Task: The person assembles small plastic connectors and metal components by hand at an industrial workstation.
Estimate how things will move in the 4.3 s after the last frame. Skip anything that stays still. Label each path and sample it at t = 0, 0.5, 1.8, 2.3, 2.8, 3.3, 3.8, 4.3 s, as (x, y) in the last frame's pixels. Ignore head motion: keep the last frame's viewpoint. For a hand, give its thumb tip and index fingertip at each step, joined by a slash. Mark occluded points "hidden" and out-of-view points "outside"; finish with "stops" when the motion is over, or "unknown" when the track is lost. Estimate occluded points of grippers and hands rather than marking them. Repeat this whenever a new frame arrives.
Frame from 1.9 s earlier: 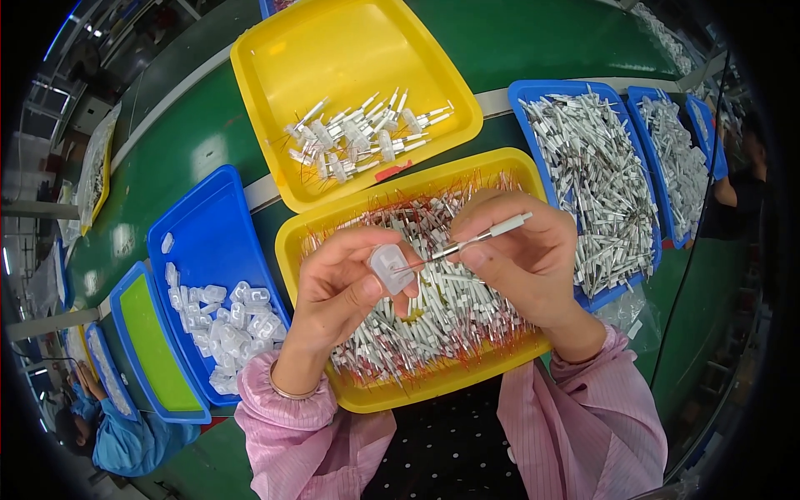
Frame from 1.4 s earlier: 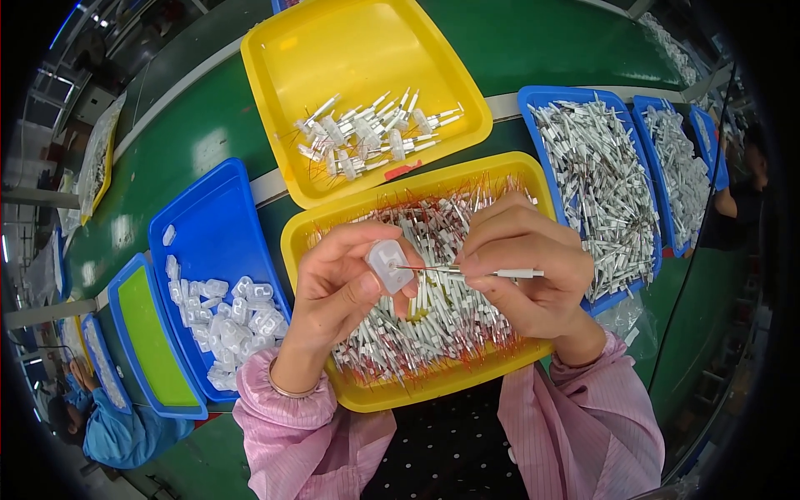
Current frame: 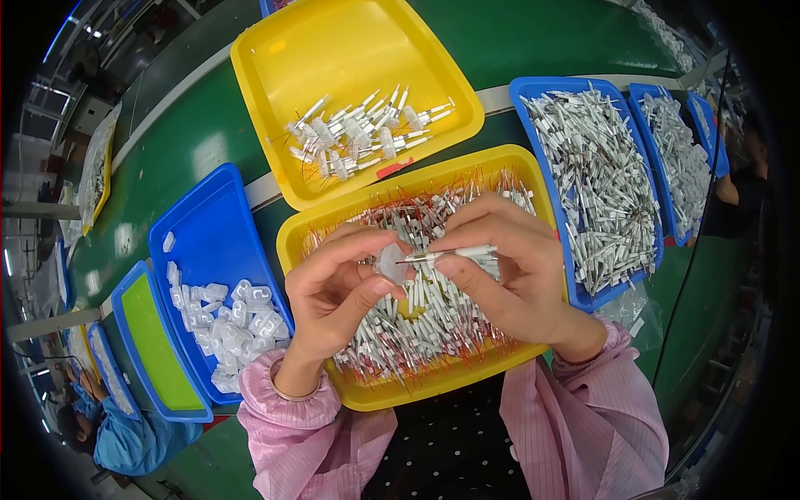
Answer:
translucent plastic connector cap: (391, 264) (396, 268) (365, 241) (377, 252) (385, 260) (393, 257) (329, 109) hidden
white ceramic pin with wire: (452, 254) (445, 262) (400, 231) (410, 251) (429, 263) (443, 252) (346, 96) hidden
white ceramic pin with red wire: hidden hidden (462, 292) (474, 242) (445, 278) (445, 267) hidden hidden
left hand: (391, 283)/(394, 235) (402, 286)/(394, 251) (362, 257)/(368, 216) (372, 279)/(379, 225) (388, 285)/(385, 232) (398, 280)/(388, 241) (338, 122)/(323, 115) (191, 276)/(194, 271)
right hand: (445, 261)/(444, 246) (419, 274)/(417, 258) (459, 299)/(458, 289) (475, 251)/(476, 230) (440, 285)/(438, 265) (422, 274)/(421, 256) (557, 195)/(554, 168) (592, 171)/(590, 168)

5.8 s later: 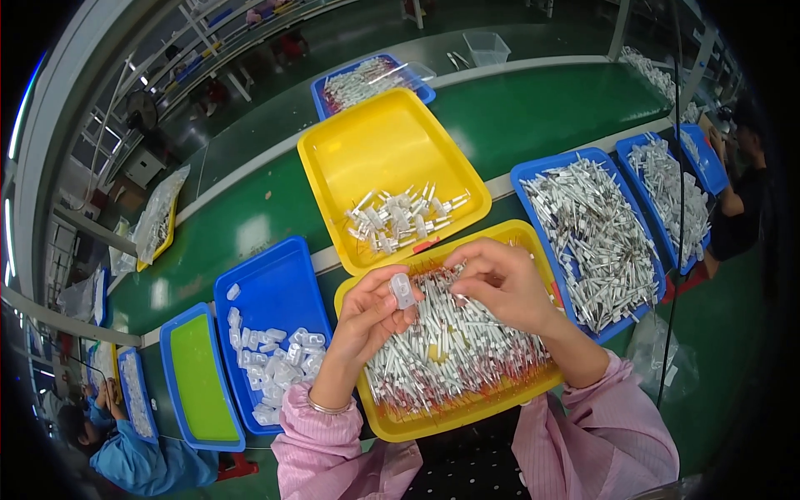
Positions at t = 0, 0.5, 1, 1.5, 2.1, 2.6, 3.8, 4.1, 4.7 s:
translucent plastic connector cap: (402, 290) (413, 298) (408, 294) (406, 300) (407, 299) (423, 306) (376, 276) (389, 290) (401, 295)
white ceramic pin with wire: (452, 271) (461, 273) (469, 275) (463, 290) (463, 297) (441, 304) (397, 266) (410, 284) (429, 290)
white ceramic pin with red wire: hidden hidden hidden hidden hidden hidden hidden (456, 291) (455, 308)
left hand: (392, 295)/(403, 265) (407, 303)/(419, 276) (399, 302)/(406, 270) (398, 310)/(406, 275) (404, 311)/(411, 281) (420, 317)/(424, 287) (378, 286)/(372, 266) (385, 301)/(391, 274) (398, 309)/(406, 282)
right hand: (459, 284)/(459, 275) (435, 303)/(430, 292) (468, 281)/(455, 268) (460, 296)/(455, 291) (457, 303)/(459, 300) (454, 303)/(452, 298) (434, 354)/(433, 349) (449, 306)/(445, 294) (452, 308)/(451, 298)

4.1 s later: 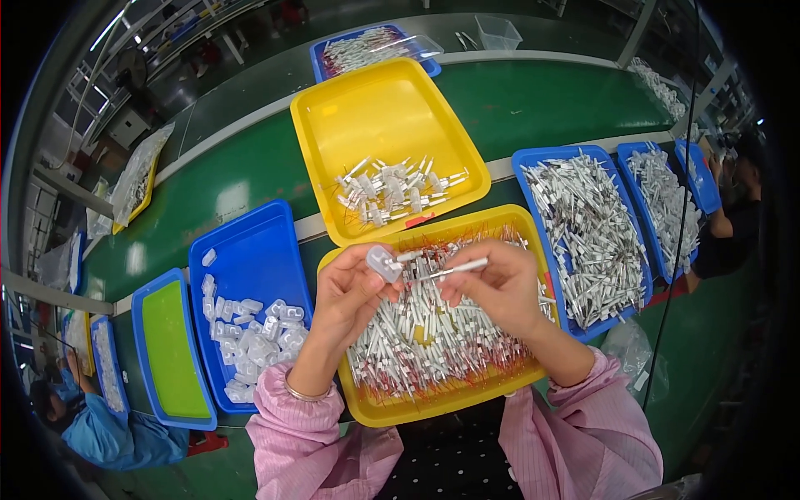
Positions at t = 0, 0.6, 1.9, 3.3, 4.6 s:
translucent plastic connector cap: (384, 262) (397, 269) (369, 159) hidden hidden
white ceramic pin with wire: (408, 257) (428, 266) hidden hidden hidden
white ceramic pin with red wire: (458, 269) (457, 287) hidden hidden hidden
translucent plastic connector cap: hidden hidden hidden (401, 263) (417, 278)
white ceramic pin with wire: hidden hidden hidden (477, 246) (442, 271)
left hand: (380, 274)/(387, 245) (393, 284)/(403, 255) (376, 166)/(366, 167) (394, 264)/(402, 237) (414, 292)/(419, 261)
right hand: (448, 285)/(446, 271) (453, 287)/(454, 276) (569, 233)/(571, 211) (479, 254)/(476, 239) (458, 276)/(455, 265)

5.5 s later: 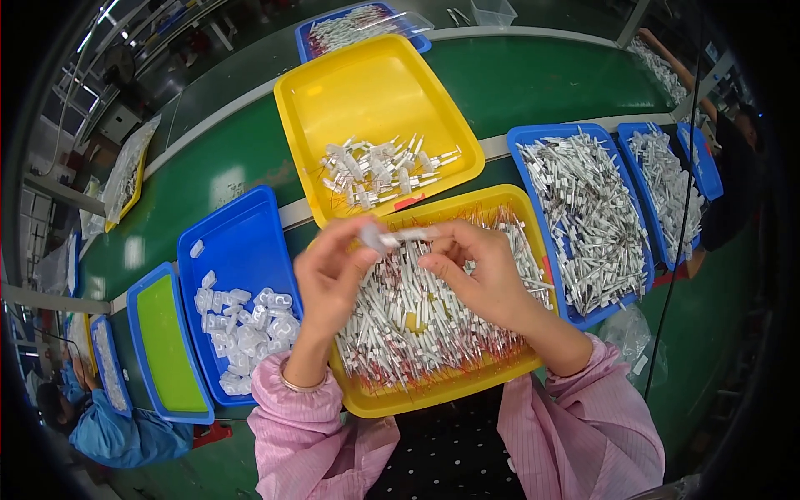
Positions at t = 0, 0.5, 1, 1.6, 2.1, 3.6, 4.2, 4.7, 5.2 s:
translucent plastic connector cap: (374, 239) (353, 227) (380, 248) (386, 252) (383, 250) (358, 149) hidden hidden hidden
white ceramic pin with wire: (408, 236) (378, 215) (405, 243) (423, 254) (420, 250) hidden hidden hidden hidden
white ceramic pin with red wire: hidden hidden (462, 253) (451, 266) (451, 260) hidden hidden hidden hidden
translucent plastic connector cap: hidden hidden hidden hidden hidden hidden hidden (253, 228) (368, 238)
white ceramic pin with wire: hidden hidden hidden hidden hidden hidden hidden (627, 159) (611, 165)
left hand: (380, 254)/(376, 222) (355, 235)/(349, 209) (377, 260)/(381, 224) (386, 267)/(385, 229) (383, 265)/(384, 229) (369, 155)/(358, 154) (217, 252)/(218, 249) (257, 237)/(257, 220) (368, 246)/(362, 220)
right hand: (429, 268)/(431, 260) (419, 314)/(412, 302) (459, 261)/(453, 252) (449, 270)/(443, 260) (451, 269)/(446, 257) (569, 216)/(572, 189) (591, 225)/(595, 216) (622, 174)/(625, 172) (606, 161)/(605, 164)

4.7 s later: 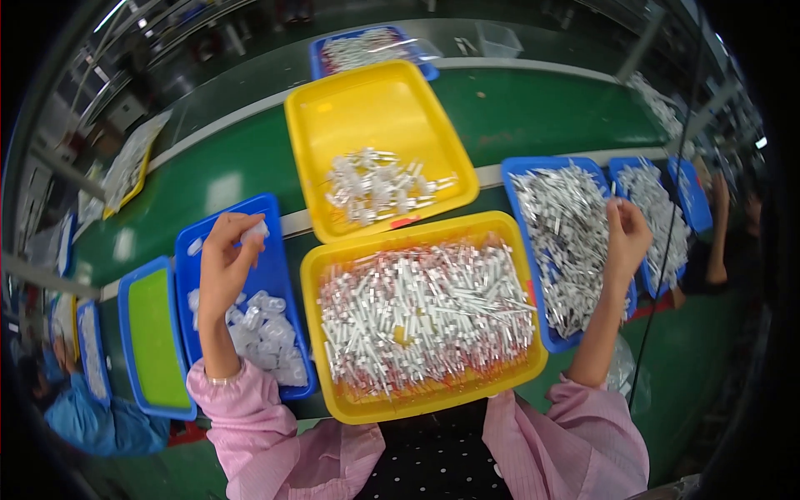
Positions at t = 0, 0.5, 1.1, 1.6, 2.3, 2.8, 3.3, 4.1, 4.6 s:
translucent plastic connector cap: (255, 231) (364, 250) (372, 259) (373, 265) (369, 264) (375, 267) (388, 274) (371, 256) (354, 230)
white ceramic pin with wire: (614, 191) (597, 197) (444, 258) (420, 257) (413, 270) (404, 276) (414, 274) (409, 261) (380, 223)
left hand: (258, 240)/(260, 224) (364, 258)/(360, 233) (359, 260)/(379, 231) (356, 264)/(383, 238) (351, 261)/(379, 235) (364, 273)/(384, 243) (390, 289)/(391, 256) (375, 270)/(367, 241) (357, 239)/(350, 226)
right hand: (608, 205)/(611, 204) (593, 193)/(592, 196) (450, 263)/(450, 252) (446, 270)/(445, 259) (440, 285)/(439, 276) (435, 288)/(427, 281) (427, 276)/(426, 270) (423, 276)/(425, 276) (390, 341)/(398, 336)

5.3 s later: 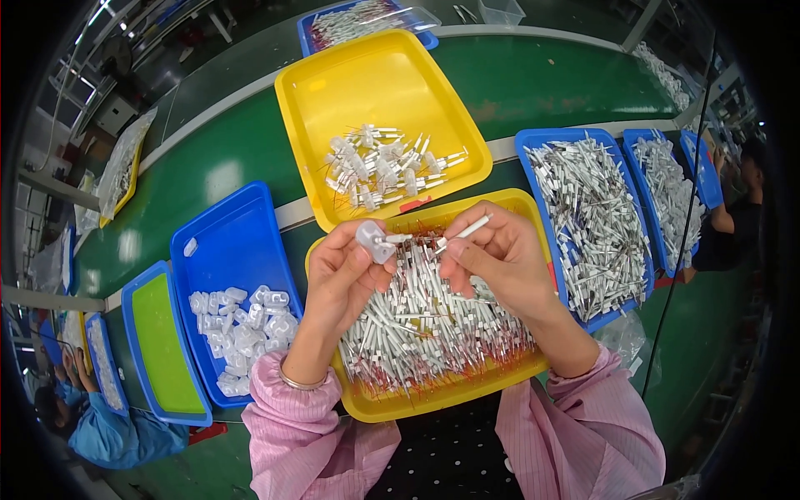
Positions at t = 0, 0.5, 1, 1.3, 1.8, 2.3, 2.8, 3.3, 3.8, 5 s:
translucent plastic connector cap: (374, 241) (385, 250) (390, 251) (388, 251) (398, 255) (398, 257) (397, 243) stops
white ceramic pin with wire: (398, 239) (412, 248) (423, 249) (421, 248) (434, 255) (436, 263) (433, 236) (440, 252) (439, 252) (438, 244)
white ceramic pin with red wire: (464, 234) (470, 245) (463, 269) (463, 276) (443, 264) (434, 268) (434, 251) stops
left hand: (364, 248)/(379, 222) (383, 263)/(389, 232) (395, 266)/(390, 234) (393, 267)/(390, 234) (402, 273)/(398, 241) (404, 273)/(395, 248) (400, 264)/(396, 239) (404, 271)/(399, 248) (402, 270)/(400, 246) (404, 266)/(396, 240)
right hand: (454, 250)/(450, 241) (451, 254)/(454, 244) (443, 266)/(455, 261) (443, 269)/(455, 264) (436, 268)/(436, 261) (423, 271)/(424, 268) (432, 272)/(438, 252) (427, 266)/(422, 262) (425, 263)/(427, 269) (433, 254)/(432, 246)

